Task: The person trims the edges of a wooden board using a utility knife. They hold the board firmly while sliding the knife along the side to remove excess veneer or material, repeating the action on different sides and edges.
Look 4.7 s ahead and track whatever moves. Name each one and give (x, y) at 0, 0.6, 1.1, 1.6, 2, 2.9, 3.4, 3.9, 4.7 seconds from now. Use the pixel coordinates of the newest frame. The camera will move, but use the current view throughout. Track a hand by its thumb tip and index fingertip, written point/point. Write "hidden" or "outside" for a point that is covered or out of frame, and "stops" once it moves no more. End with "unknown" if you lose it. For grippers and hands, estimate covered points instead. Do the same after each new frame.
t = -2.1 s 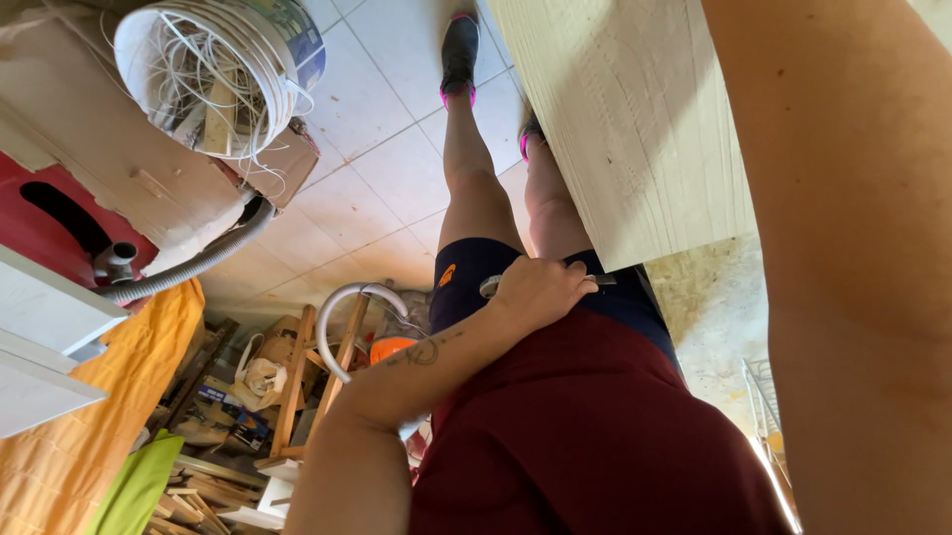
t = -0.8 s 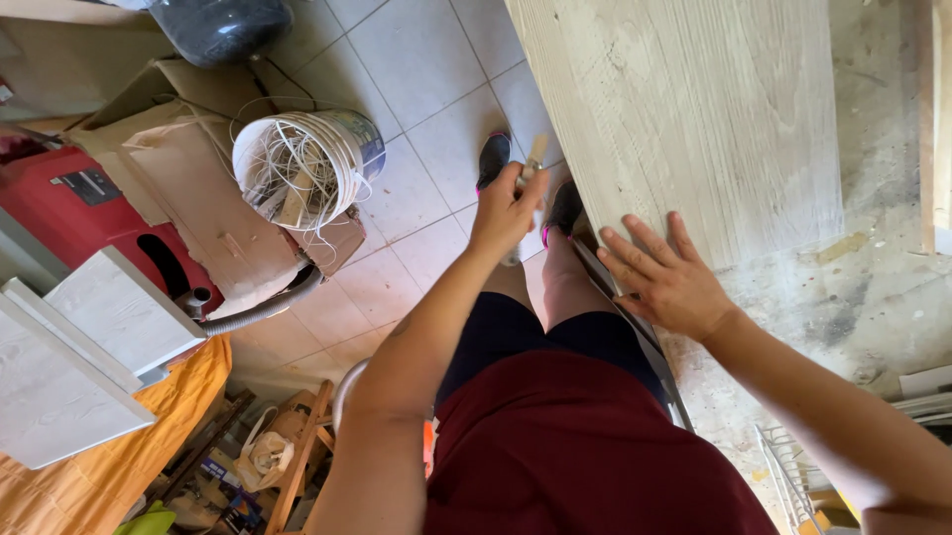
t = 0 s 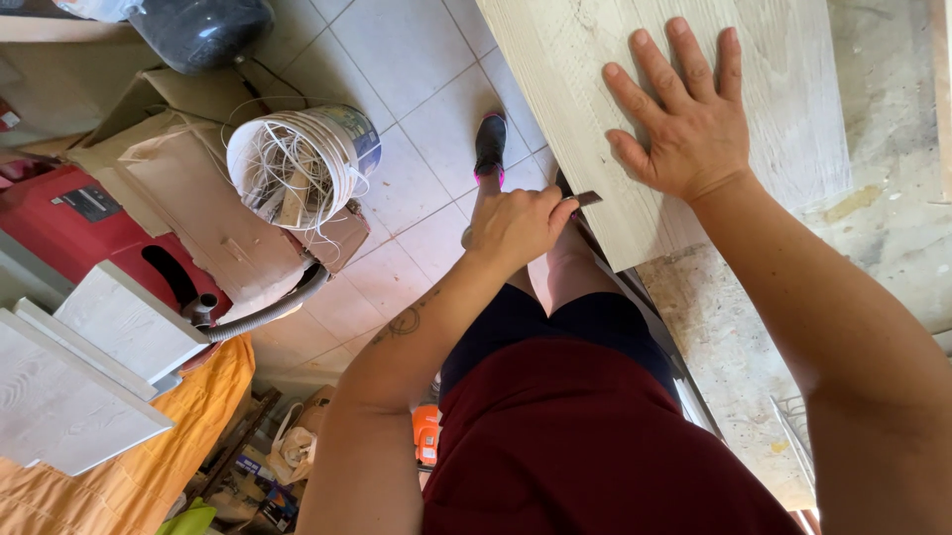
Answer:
metal utility knife: (547, 210) (549, 216) (558, 226) (565, 244) (575, 260) (548, 248) (556, 225) (563, 240) (572, 256)
left hand: (573, 203)/(548, 208) (576, 212)/(548, 219) (580, 226)/(552, 231) (589, 242)/(562, 245) (602, 262)/(576, 264) (565, 244)/(540, 251) (584, 225)/(556, 229) (591, 240)/(564, 238) (597, 261)/(569, 262)
right hand: (607, 135)/(606, 64) (624, 280)/(580, 194) (617, 279)/(583, 207) (620, 278)/(585, 224) (615, 275)/(596, 246) (615, 283)/(584, 224) (612, 277)/(584, 202) (613, 279)/(589, 222) (612, 276)/(597, 239)

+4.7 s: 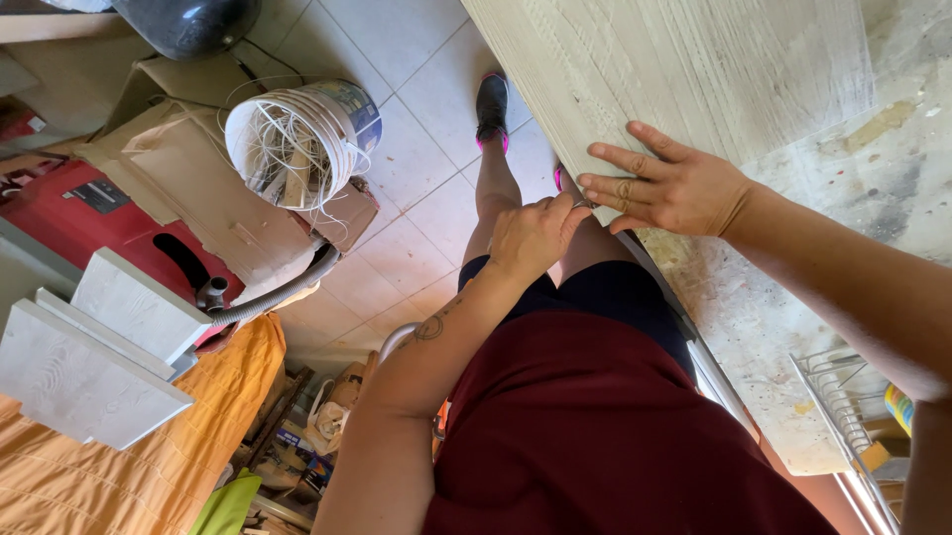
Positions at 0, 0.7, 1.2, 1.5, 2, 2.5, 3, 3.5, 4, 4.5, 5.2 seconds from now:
metal utility knife: (559, 213) (569, 230) (525, 254) (498, 227) (437, 206) (368, 157) (369, 140) outside outside outside outside
left hand: (586, 216)/(558, 219) (594, 231)/(568, 235) (533, 248)/(515, 266) (501, 226)/(491, 253) (441, 197)/(444, 226) (366, 144)/(381, 169) (364, 130)/(381, 160) outside outside outside outside
right hand: (601, 231)/(580, 190) (604, 229)/(589, 212) (597, 248)/(576, 204) (553, 215)/(543, 145) (495, 149)/(486, 62) (393, 8)/outside outside outside outside outside outside

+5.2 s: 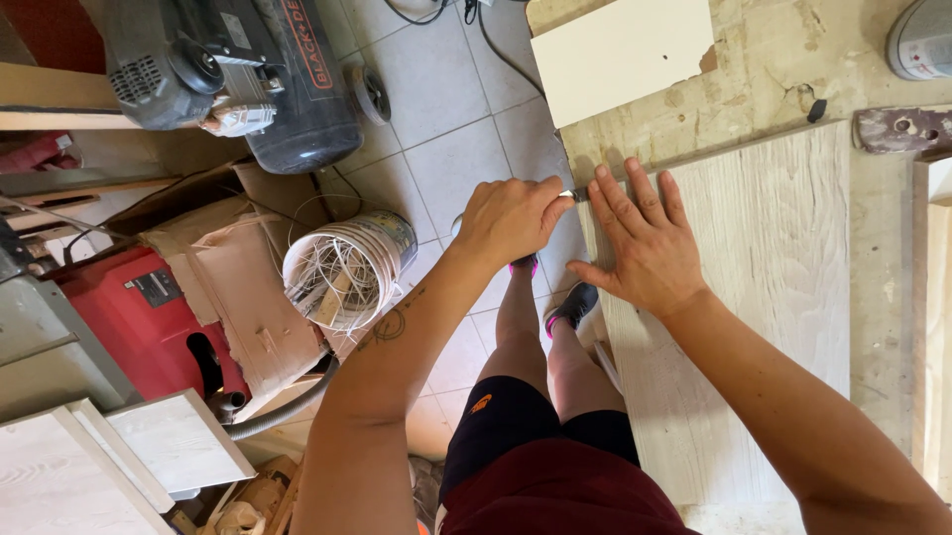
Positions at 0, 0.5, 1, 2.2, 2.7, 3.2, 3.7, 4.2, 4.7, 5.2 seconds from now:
metal utility knife: (541, 202) (541, 206) (542, 207) (550, 233) (547, 224) (549, 227) (549, 232) (555, 260) (566, 293) (558, 275)
left hand: (566, 201)/(542, 208) (568, 204)/(544, 211) (569, 207)/(544, 214) (578, 237)/(554, 241) (575, 226)/(550, 232) (575, 232)/(551, 238) (576, 237)/(553, 242) (582, 260)/(559, 264) (592, 296)/(568, 297) (587, 279)/(563, 279)
right hand: (562, 264)/(588, 182) (564, 267)/(590, 186) (562, 270)/(591, 188) (568, 294)/(593, 215) (565, 286)/(593, 204) (562, 292)/(590, 208) (566, 297)/(593, 214) (576, 321)/(598, 242) (592, 350)/(605, 276) (582, 338)/(601, 258)

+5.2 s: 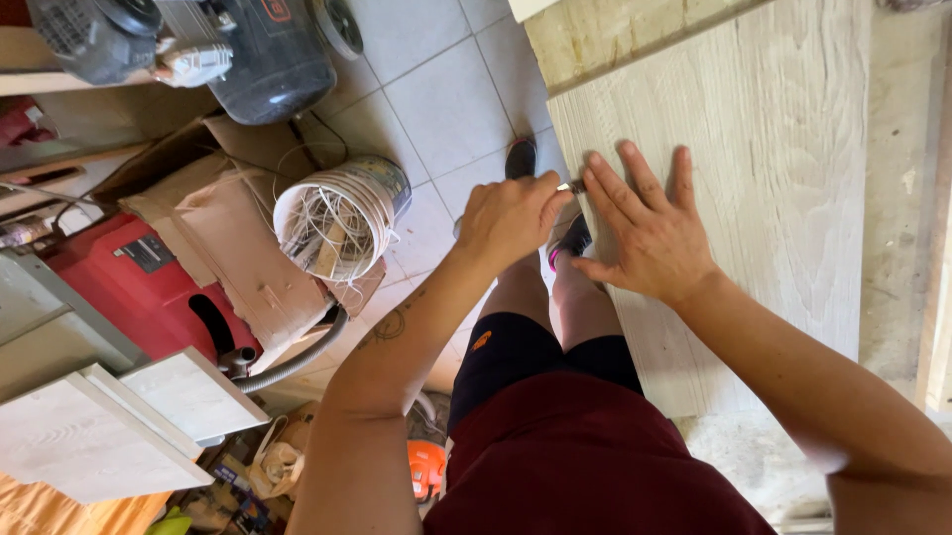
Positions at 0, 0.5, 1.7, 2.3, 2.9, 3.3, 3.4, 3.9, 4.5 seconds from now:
metal utility knife: (538, 196) (551, 228) (575, 330) (597, 333) (594, 334) (601, 345) (595, 334) (603, 343) (592, 329)
left hand: (569, 197)/(545, 201) (580, 232)/(556, 234) (614, 353)/(577, 332) (613, 335)/(590, 334) (617, 341)/(594, 333) (622, 353)/(601, 342) (619, 346)/(599, 337) (626, 350)/(606, 342) (618, 338)/(593, 329)
right hand: (566, 261)/(583, 171) (581, 291)/(595, 208) (643, 412)/(646, 372) (627, 384)/(653, 331) (617, 381)/(633, 318) (622, 393)/(638, 331) (619, 386)/(635, 324) (621, 386)/(638, 324) (612, 381)/(633, 314)

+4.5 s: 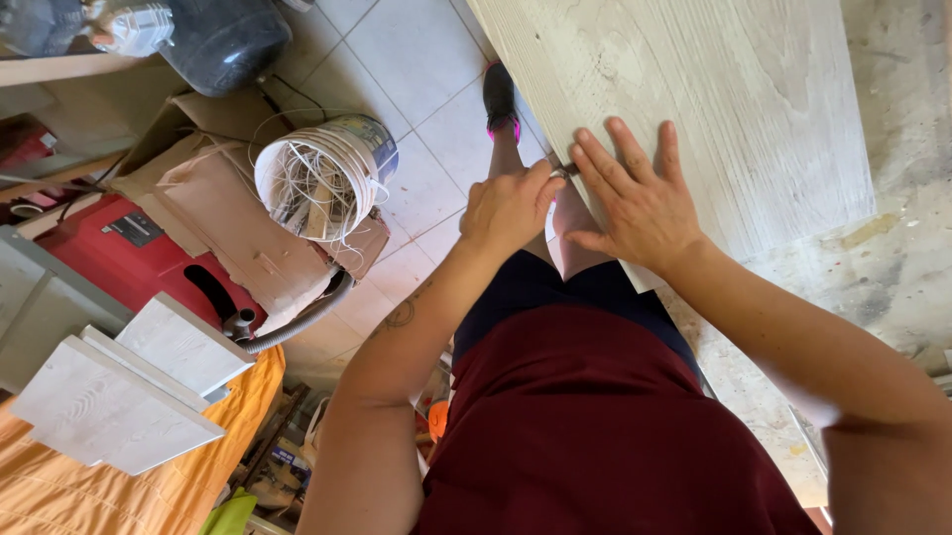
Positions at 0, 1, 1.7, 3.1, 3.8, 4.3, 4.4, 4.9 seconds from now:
metal utility knife: (537, 184) (550, 203) (572, 237) (589, 264) (595, 270) (557, 262) (529, 245) (483, 226)
left hand: (564, 184)/(543, 188) (576, 202)/(556, 202) (599, 237)/(576, 239) (614, 266)/(588, 265) (620, 275)/(592, 272) (588, 273)/(558, 270) (557, 249)/(532, 257) (506, 222)/(493, 234)
right hand: (564, 233)/(572, 146) (578, 250)/(586, 166) (601, 277)/(606, 205) (618, 307)/(623, 246) (623, 312)/(629, 255) (609, 308)/(624, 254) (578, 302)/(585, 246) (559, 166)/(540, 123)

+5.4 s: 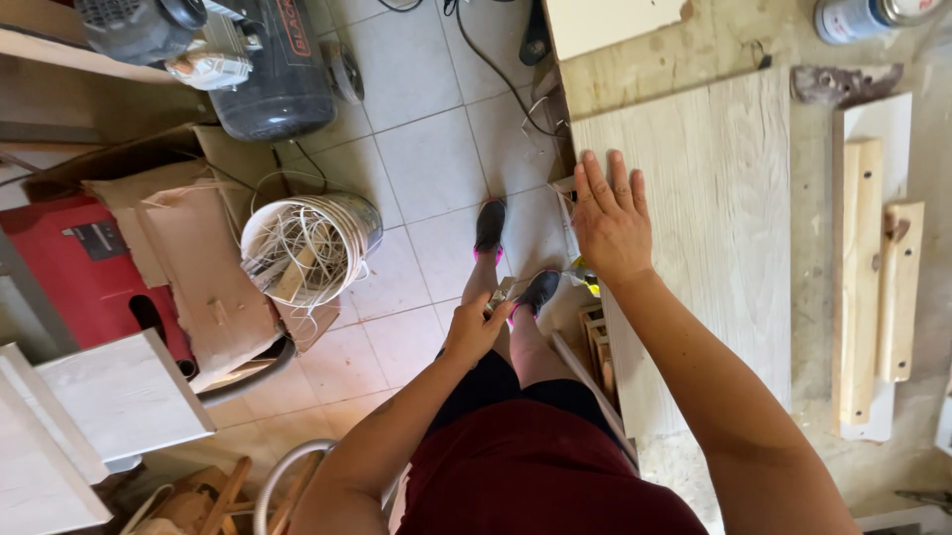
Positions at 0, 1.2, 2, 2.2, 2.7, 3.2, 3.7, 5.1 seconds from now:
metal utility knife: (495, 300) (569, 221) (837, 385) outside (642, 373) (593, 376) (632, 351) (632, 324)
large pale wood-grain board: (692, 250) (692, 250) (818, 341) (863, 364) (842, 286) (703, 271) (694, 282) (694, 348)
left hand: (512, 305)/(497, 311) (578, 225)/(589, 217) (851, 376)/(884, 388) outside (722, 356)/(686, 331) (636, 353)/(624, 352) (674, 335)/(654, 335) (680, 315)/(657, 302)
right hand: (578, 204)/(576, 166) (608, 382)/(671, 339) (795, 489)/(860, 514) (885, 514)/(899, 529) outside (833, 230)/(834, 208) (793, 225)/(822, 198) (805, 290)/(835, 213)

